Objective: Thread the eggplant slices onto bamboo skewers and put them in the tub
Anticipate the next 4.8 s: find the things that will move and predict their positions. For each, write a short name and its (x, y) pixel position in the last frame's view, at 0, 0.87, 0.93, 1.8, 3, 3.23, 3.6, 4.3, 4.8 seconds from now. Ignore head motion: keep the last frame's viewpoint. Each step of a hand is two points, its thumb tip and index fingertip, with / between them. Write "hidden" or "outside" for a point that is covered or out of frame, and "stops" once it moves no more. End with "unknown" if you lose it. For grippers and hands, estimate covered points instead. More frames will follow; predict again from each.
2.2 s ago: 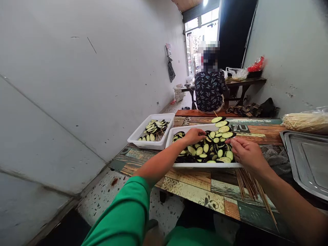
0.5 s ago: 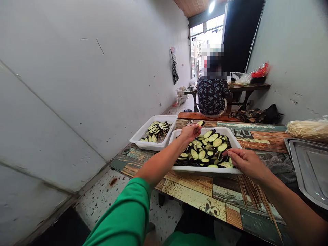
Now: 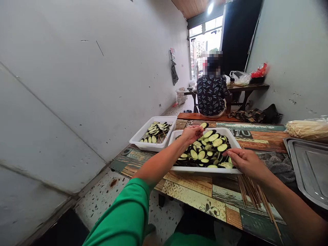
bamboo skewer loaded with eggplant slices: (216, 141) (215, 140) (215, 140) (216, 139) (158, 119) hidden hidden hidden hidden
small eggplant slice: (204, 126) (203, 124) (203, 124) (206, 127) (158, 113) hidden hidden hidden hidden
left hand: (202, 127)/(200, 126) (202, 124)/(200, 124) (202, 123)/(199, 124) (205, 126)/(202, 127) (162, 119)/(162, 119) (150, 122)/(149, 120) (161, 130)/(156, 128) (215, 152)/(217, 148) (218, 154)/(222, 151)
right hand: (225, 152)/(223, 158) (225, 151)/(222, 157) (226, 152)/(222, 157) (226, 151)/(223, 156) (225, 153)/(222, 151) (237, 148)/(234, 145) (260, 155)/(257, 158) (248, 164)/(250, 167) (252, 161)/(251, 164)

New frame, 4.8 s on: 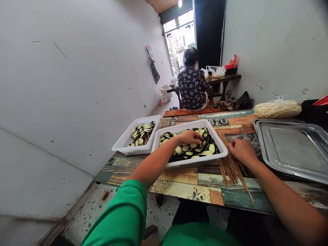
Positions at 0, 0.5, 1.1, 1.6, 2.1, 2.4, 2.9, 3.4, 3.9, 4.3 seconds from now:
thin bamboo skewer: hidden hidden (204, 134) (204, 134) (205, 134) (205, 133) (212, 132) (208, 119) (204, 116) (207, 118)
oval eggplant slice: hidden (195, 129) (192, 120) (193, 120) (194, 119) (196, 120) (211, 131) (210, 126) (208, 127) (211, 123)
left hand: (201, 144)/(204, 141) (198, 131)/(197, 128) (191, 120)/(190, 120) (191, 120)/(191, 120) (193, 120)/(192, 120) (195, 120)/(195, 120) (210, 130)/(208, 131) (209, 127)/(210, 125) (207, 129)/(210, 126) (211, 125)/(211, 129)
right hand: (230, 144)/(230, 147) (216, 134)/(213, 133) (212, 142)/(208, 139) (212, 142)/(209, 139) (212, 142)/(209, 139) (212, 142)/(209, 140) (212, 138)/(211, 137) (210, 137)/(208, 138) (212, 138)/(209, 135) (213, 137)/(210, 134)

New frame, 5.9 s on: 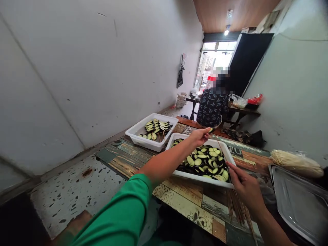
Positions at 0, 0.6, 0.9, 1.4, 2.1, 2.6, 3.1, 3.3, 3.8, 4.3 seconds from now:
thin bamboo skewer: (222, 152) (222, 151) (222, 150) (225, 154) (231, 146) (227, 153) (225, 153) (226, 152) (231, 149) (229, 147)
oval eggplant slice: (211, 130) (214, 134) (217, 134) (221, 137) (232, 147) (225, 140) (221, 136) (223, 137) (232, 150) (228, 149)
left hand: (211, 129)/(209, 130) (213, 132)/(213, 133) (215, 133)/(215, 134) (222, 135)/(218, 136) (233, 149)/(232, 146) (223, 140)/(223, 139) (218, 136)/(219, 135) (220, 137)/(221, 136) (234, 151)/(233, 151) (228, 145)/(228, 146)
right hand: (230, 171)/(225, 163) (230, 171)/(224, 163) (230, 170)/(224, 163) (231, 170)/(224, 166) (235, 168)/(227, 162) (232, 169)/(225, 165) (231, 172)/(224, 168) (231, 171)/(224, 168) (235, 168)/(228, 166) (237, 165)/(232, 163)

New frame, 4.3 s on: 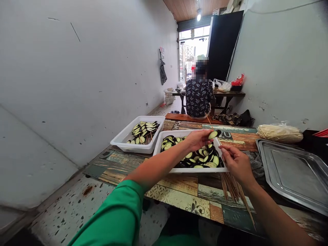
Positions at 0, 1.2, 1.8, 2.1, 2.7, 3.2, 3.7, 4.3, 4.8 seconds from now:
thin bamboo skewer: (213, 133) (217, 128) (210, 138) (209, 138) stops
oval eggplant slice: (213, 135) (219, 132) (211, 139) (210, 140) (209, 140) stops
oval eggplant slice: hidden hidden (201, 130) (196, 131) (200, 133) (194, 125) (195, 124) stops
left hand: (212, 131)/(213, 132) (213, 162)/(207, 160) (198, 128)/(199, 128) (197, 127)/(195, 128) (201, 132)/(199, 131) (194, 124)/(192, 124) (193, 124)/(192, 123) (196, 125)/(196, 124) (196, 122)/(197, 124)
right hand: (222, 148)/(219, 147) (223, 146)/(220, 146) (219, 151)/(216, 150) (219, 152)/(215, 152) stops

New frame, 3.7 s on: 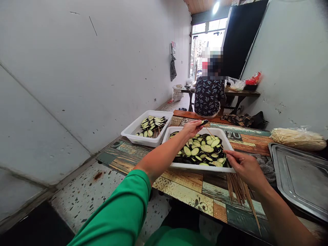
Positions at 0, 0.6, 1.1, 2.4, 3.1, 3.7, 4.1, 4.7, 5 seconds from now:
thin bamboo skewer: (215, 140) (216, 141) (216, 138) (217, 138) (222, 134) (235, 123) (231, 125) (220, 135) (220, 134)
oval eggplant slice: (215, 143) (217, 143) (216, 141) (217, 141) (222, 137) (236, 131) (232, 132) (222, 138) (221, 139)
oval eggplant slice: (204, 122) (208, 124) (207, 122) (209, 122) (218, 121) (234, 124) (230, 125) (219, 132) (219, 133)
left hand: (202, 122)/(201, 121) (205, 124)/(205, 123) (205, 121)/(206, 123) (207, 121)/(208, 123) (217, 121)/(218, 118) (223, 133)/(222, 138) (218, 156)/(221, 152) (212, 129)/(215, 130) (209, 125)/(209, 129)
right hand: (228, 155)/(222, 152) (228, 155)/(222, 152) (228, 155)/(222, 152) (227, 155)/(221, 151) (230, 153)/(225, 149) (241, 147)/(237, 143) (239, 147)/(234, 144) (231, 152)/(226, 150) (230, 152)/(226, 151)

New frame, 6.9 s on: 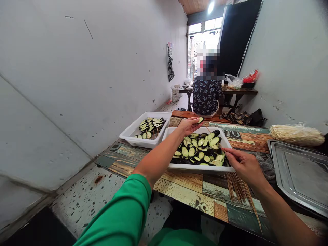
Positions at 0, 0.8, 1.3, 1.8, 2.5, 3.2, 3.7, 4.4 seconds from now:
thin bamboo skewer: (212, 138) (212, 138) (213, 138) (214, 139) (214, 139) (214, 138) (215, 138) (226, 127)
oval eggplant slice: (215, 141) (215, 141) (215, 142) (216, 143) (215, 142) (216, 141) (216, 141) (229, 133)
oval eggplant slice: (211, 136) (211, 136) (211, 136) (212, 137) (212, 137) (212, 136) (213, 135) (226, 128)
oval eggplant slice: (200, 120) (200, 120) (201, 120) (203, 122) (203, 122) (205, 123) (206, 124) (224, 123)
left hand: (199, 120)/(200, 117) (199, 120)/(201, 118) (200, 120)/(201, 119) (202, 121)/(202, 120) (203, 122)/(203, 120) (205, 123)/(206, 121) (207, 123)/(208, 121) (216, 145)/(216, 140)
right hand: (226, 154)/(221, 150) (227, 154)/(221, 150) (227, 154)/(221, 151) (227, 155)/(221, 152) (226, 155)/(220, 151) (226, 154)/(220, 150) (227, 154)/(221, 150) (236, 147)/(231, 143)

